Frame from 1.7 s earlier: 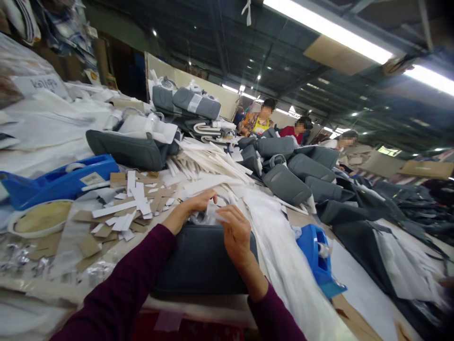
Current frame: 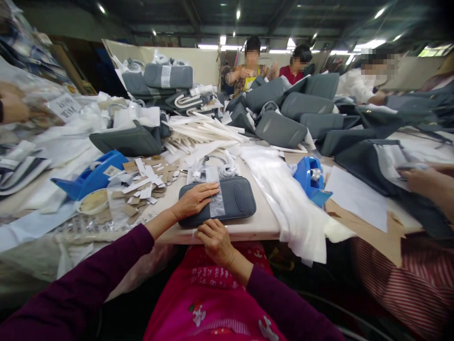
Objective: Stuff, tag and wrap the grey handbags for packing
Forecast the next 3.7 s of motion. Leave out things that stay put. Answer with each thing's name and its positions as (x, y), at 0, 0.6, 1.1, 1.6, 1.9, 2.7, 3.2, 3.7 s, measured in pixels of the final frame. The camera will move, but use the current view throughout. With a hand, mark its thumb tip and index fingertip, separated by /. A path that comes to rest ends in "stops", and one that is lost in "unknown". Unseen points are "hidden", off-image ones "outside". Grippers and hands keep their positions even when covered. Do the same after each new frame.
grey handbag: (217, 199) (217, 197) (217, 196) (223, 177) (223, 177) (218, 195) stops
translucent wrapping strip: (215, 194) (215, 192) (214, 188) (216, 168) (216, 168) (215, 188) stops
piece of clear tape: (196, 237) (220, 232) (217, 227) hidden hidden (220, 228) (217, 204) (214, 206)
left hand: (211, 199)/(222, 191) (216, 217)/(223, 193) (213, 214)/(223, 194) (211, 196)/(222, 177) (212, 194)/(223, 177) (214, 212)/(225, 197) (211, 208)/(222, 196) (203, 224)/(215, 214)
right hand: (198, 236)/(195, 236) (226, 231)/(220, 236) (225, 227)/(220, 232) (239, 228)/(235, 231) (246, 227)/(240, 230) (228, 230)/(222, 235) (218, 201)/(216, 208) (215, 200)/(216, 206)

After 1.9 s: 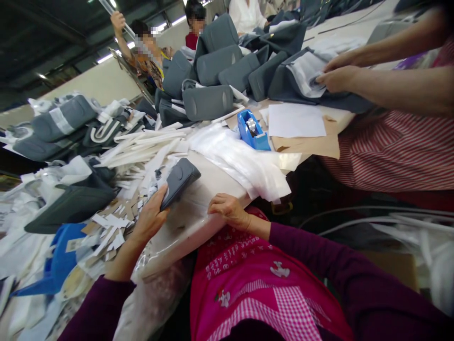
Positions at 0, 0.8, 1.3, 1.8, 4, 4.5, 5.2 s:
grey handbag: (175, 183) (183, 200) stops
translucent wrapping strip: (161, 180) (171, 198) (168, 197) stops
piece of clear tape: hidden (189, 229) (180, 210) (182, 212) hidden hidden hidden
left hand: (167, 206)/(168, 185) (180, 219)/(181, 200) (176, 217)/(178, 201) (178, 235)/(182, 220) unknown
right hand: (212, 213)/(209, 218) (192, 228)/(191, 235) (178, 208)/(179, 215) (178, 207)/(181, 212) (252, 130)/(256, 126) (261, 143)/(265, 148) (242, 156)/(245, 158)

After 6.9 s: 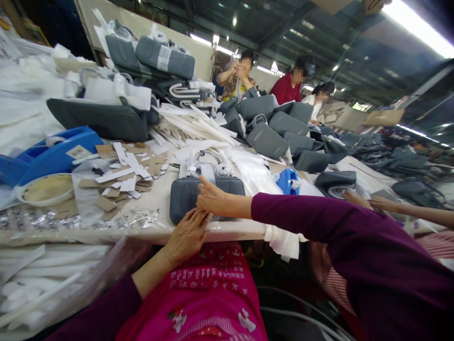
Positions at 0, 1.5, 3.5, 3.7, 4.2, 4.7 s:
grey handbag: (206, 196) (206, 214) (204, 208) stops
translucent wrapping strip: (208, 178) (207, 208) (198, 208) stops
brown hang tag with string: hidden hidden hidden (122, 146) (131, 123) (247, 174)
left hand: (207, 230)/(213, 215) (180, 194)/(174, 183) unknown
right hand: (203, 203)/(206, 207) (240, 179)/(237, 180) (234, 163)/(236, 175) (235, 163)/(235, 175) (247, 158)/(242, 166) (251, 178)/(246, 165)

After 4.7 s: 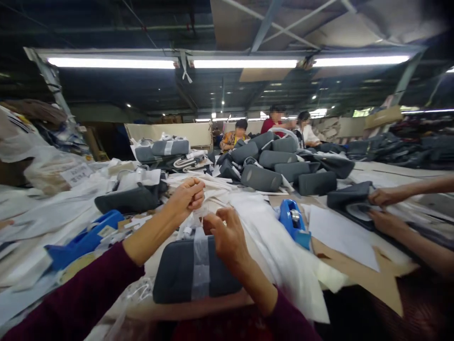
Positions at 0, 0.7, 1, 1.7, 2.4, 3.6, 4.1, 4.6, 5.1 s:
brown hang tag with string: (208, 224) (258, 243) (258, 251) (260, 239) (262, 262) (247, 249) (232, 200) (223, 203) (215, 205)
left hand: (208, 184)/(200, 189) (254, 226)/(253, 219) (261, 234)/(257, 233) (248, 213)/(238, 216) (251, 222)/(252, 232) (239, 218)/(245, 213) (210, 212)/(211, 213) (209, 219)/(214, 214) (212, 219)/(214, 216)
right hand: (215, 226)/(205, 217) (251, 223)/(249, 224) (256, 224)/(256, 225) (258, 233)/(259, 232) (259, 255)/(255, 248) (241, 242)/(237, 236) (218, 189)/(219, 193) unknown

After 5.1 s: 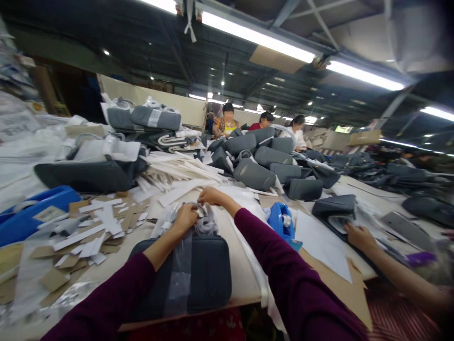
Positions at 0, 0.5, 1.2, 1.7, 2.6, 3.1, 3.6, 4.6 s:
brown hang tag with string: (201, 200) (201, 194) (196, 208) (194, 208) (204, 207) (206, 197) (211, 201) (218, 208)
left hand: (195, 217)/(199, 213) (195, 206)/(194, 202) (186, 209)/(182, 200) (190, 210)/(190, 201) (197, 208)/(201, 208) (203, 209)/(203, 210) (197, 210)/(200, 206) (187, 199)/(190, 195)
right hand: (197, 204)/(198, 206) (199, 198)/(201, 195) (199, 207)/(197, 206) (198, 210)/(196, 208) (206, 207)/(204, 207) (208, 197)/(205, 198) unknown

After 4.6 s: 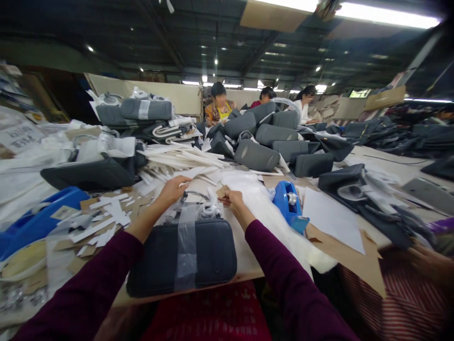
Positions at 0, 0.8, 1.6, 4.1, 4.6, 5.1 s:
translucent wrapping strip: (187, 246) (185, 244) (186, 263) (188, 259) (188, 259) (189, 255)
left hand: (189, 186)/(192, 182) outside/(168, 320) (174, 216)/(170, 203) unknown
right hand: (222, 191)/(223, 192) (231, 229)/(228, 226) (170, 231)/(170, 224) (187, 228)/(187, 226) (187, 225)/(184, 220) (190, 217)/(187, 219)

